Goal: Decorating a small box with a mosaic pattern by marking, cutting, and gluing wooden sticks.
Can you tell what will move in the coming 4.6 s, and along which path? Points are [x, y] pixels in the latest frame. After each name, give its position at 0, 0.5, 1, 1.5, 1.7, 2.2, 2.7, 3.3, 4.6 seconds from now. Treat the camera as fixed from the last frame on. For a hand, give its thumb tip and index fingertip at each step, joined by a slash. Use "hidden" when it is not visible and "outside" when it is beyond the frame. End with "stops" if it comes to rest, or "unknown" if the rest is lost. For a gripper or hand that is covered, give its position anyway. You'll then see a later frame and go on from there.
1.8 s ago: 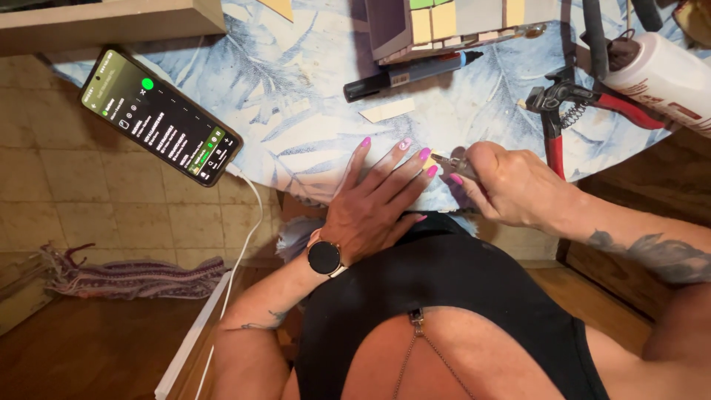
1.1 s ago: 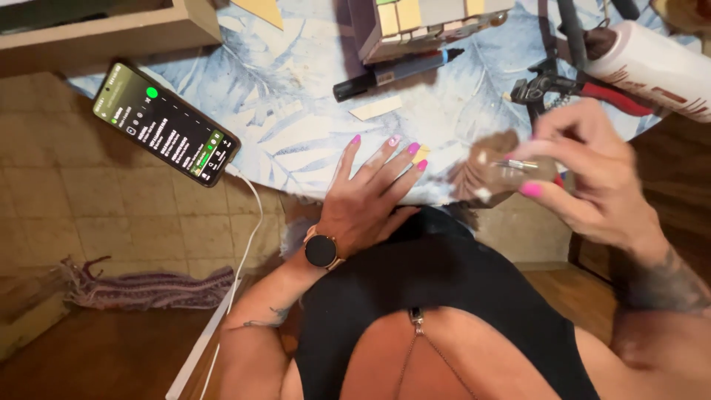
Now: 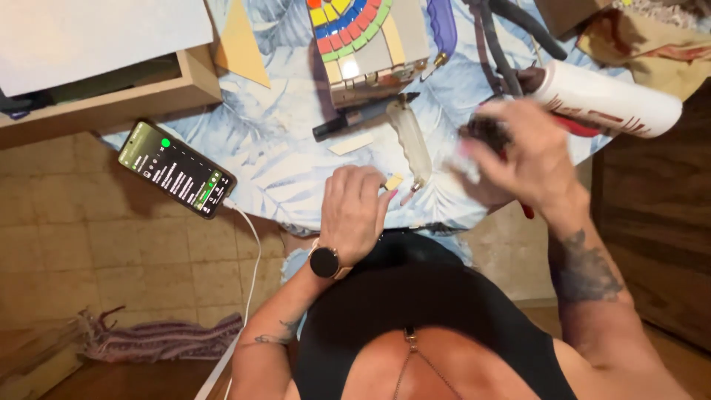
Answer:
short beige mosaic piece: [393, 182] [398, 162] [408, 155] [431, 167] [435, 167] [434, 159] [411, 160] [415, 156] [417, 153]
gray-handled flat-jaw pliers: [505, 28] [495, 6] [646, 48] [506, 167] [514, 161] [513, 153] [494, 162] [498, 146] [489, 146]
left hand: [392, 191]/[381, 183] [392, 170]/[379, 165] [402, 165]/[396, 151] [423, 155]/[435, 148] [424, 151]/[441, 150] [427, 144]/[440, 143] [403, 151]/[416, 144] [416, 141]/[420, 146] [415, 132]/[423, 137]
right hand: [464, 143]/[476, 114] [500, 30]/[519, 41] [696, 54]/[637, 72] [543, 186]/[549, 176] [545, 179]/[565, 171] [546, 174]/[542, 163] [533, 183]/[491, 158] [534, 167]/[555, 158] [520, 167]/[544, 152]

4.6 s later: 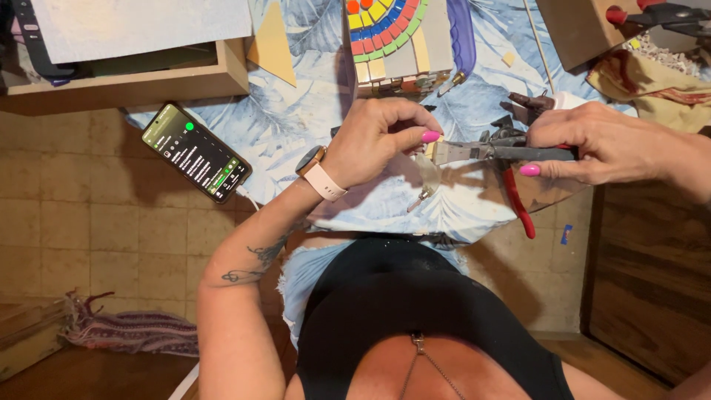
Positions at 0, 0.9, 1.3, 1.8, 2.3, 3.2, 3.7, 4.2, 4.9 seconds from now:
short beige mosaic piece: [432, 149] [430, 149] [430, 149] [430, 150] [425, 146] [392, 71] outside outside [366, 11]
gray-handled flat-jaw pliers: [500, 151] [499, 149] [498, 149] [500, 151] [535, 109] outside stops
left hand: [432, 129]/[439, 135] [428, 130]/[437, 135] [431, 131]/[438, 137] [431, 132]/[438, 138] [423, 132]/[429, 136] [385, 80]/[402, 74] [339, 88]/[333, 68] [317, 83]/[315, 55] [323, 88]/[322, 59]
right hand: [527, 175]/[551, 164] [527, 171]/[555, 160] [529, 171]/[551, 163] [535, 173]/[539, 159] [573, 142]/[562, 116] [400, 132]/[421, 101] [391, 21]/[391, 28] [389, 35]/[386, 7] [388, 63]/[405, 29]

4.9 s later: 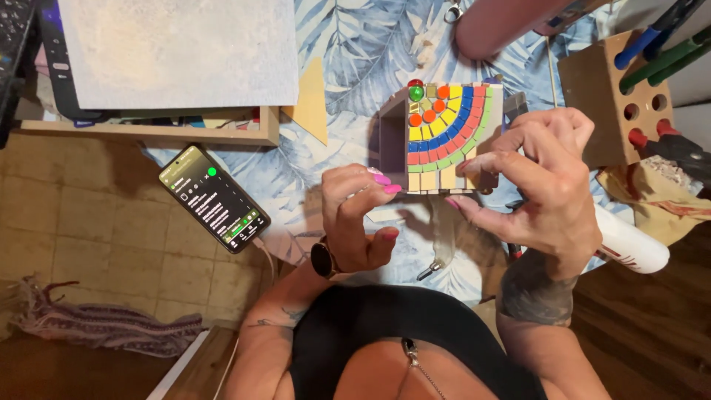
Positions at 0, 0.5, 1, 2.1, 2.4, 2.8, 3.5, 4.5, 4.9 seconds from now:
left hand: [390, 233]/[387, 193] [389, 232]/[389, 192] [388, 231]/[388, 192] [390, 235]/[392, 194] [391, 233]/[393, 194] [392, 234]/[393, 193] [359, 260]/[358, 209] [377, 234]/[374, 222] [388, 238]/[382, 231]
right hand: [445, 195]/[468, 172] [445, 182]/[463, 176] [445, 181]/[461, 176] [444, 183]/[460, 175] [442, 186]/[462, 176] [442, 187]/[461, 174] [598, 174]/[603, 184] [503, 225]/[504, 229] [450, 255]/[461, 250]

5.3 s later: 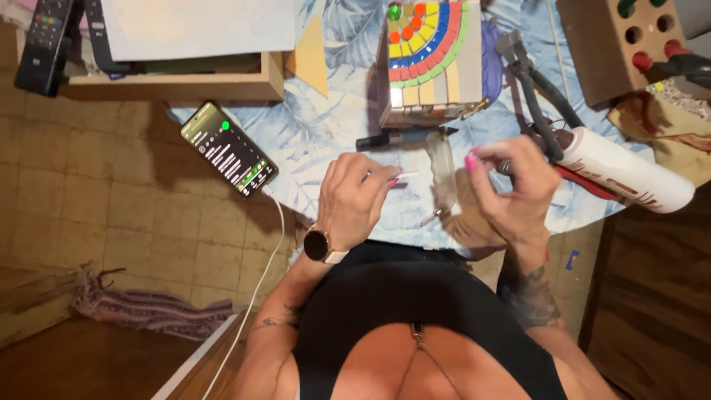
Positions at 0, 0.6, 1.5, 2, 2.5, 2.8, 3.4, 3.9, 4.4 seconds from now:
long beige mosaic strip: [404, 176] [388, 161] [388, 153] [387, 153] [387, 153] [388, 154] [393, 170] [433, 180] [399, 183]
left hand: [393, 178]/[395, 171] [376, 161]/[381, 156] [379, 155]/[383, 147] [376, 155]/[378, 145] [379, 156]/[379, 145] [381, 157]/[379, 147] [384, 168]/[382, 169] [416, 183]/[401, 176] [393, 185]/[394, 182]
right hand: [468, 157]/[474, 154] [439, 100]/[461, 83] [436, 89]/[446, 68] [427, 83]/[438, 63] [429, 88]/[438, 64] [430, 89]/[439, 65] [489, 121]/[509, 105] [435, 186]/[447, 169] [444, 185]/[452, 167]

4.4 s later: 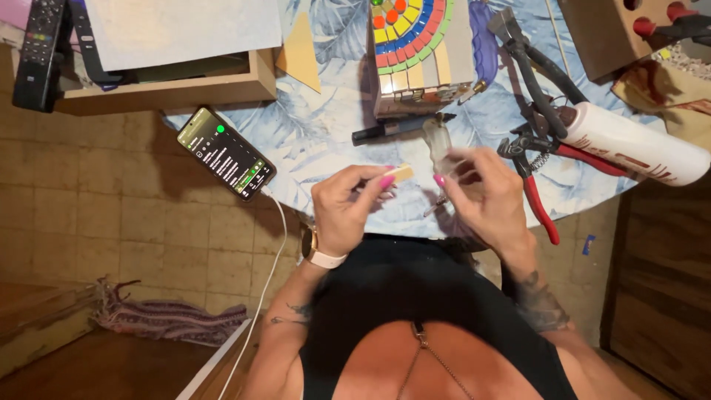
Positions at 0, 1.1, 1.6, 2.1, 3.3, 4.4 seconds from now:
long beige mosaic strip: [394, 174] [418, 164] [430, 106] [428, 74] [414, 110] [427, 68]
left hand: [388, 177]/[390, 174] [413, 183]/[412, 165] [431, 123]/[422, 158] [432, 87]/[431, 131] [424, 132]/[431, 141] [430, 89]/[447, 119]
right hand: [442, 174]/[449, 155] [422, 164]/[424, 163] [439, 111]/[436, 128] [447, 95]/[442, 98] [438, 66]/[457, 63] [465, 48]/[471, 47]

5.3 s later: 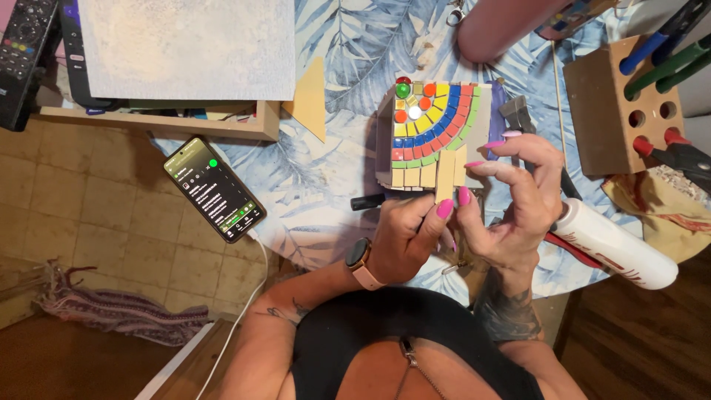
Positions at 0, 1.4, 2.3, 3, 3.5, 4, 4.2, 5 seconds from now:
long beige mosaic strip: [446, 178] [436, 237] [434, 236] [441, 194] [443, 181] [441, 183] [439, 184] [445, 179]
left hand: [446, 207]/[445, 238] [433, 253]/[421, 250] [432, 253]/[420, 247] [444, 224]/[433, 251] [444, 207]/[446, 245] [442, 209]/[439, 242] [443, 208]/[442, 245] [446, 202]/[439, 239]
right hand: [468, 185]/[477, 169] [459, 184]/[472, 167] [456, 184]/[472, 172] [471, 190]/[480, 167] [477, 188]/[486, 165] [453, 191]/[472, 166] stops

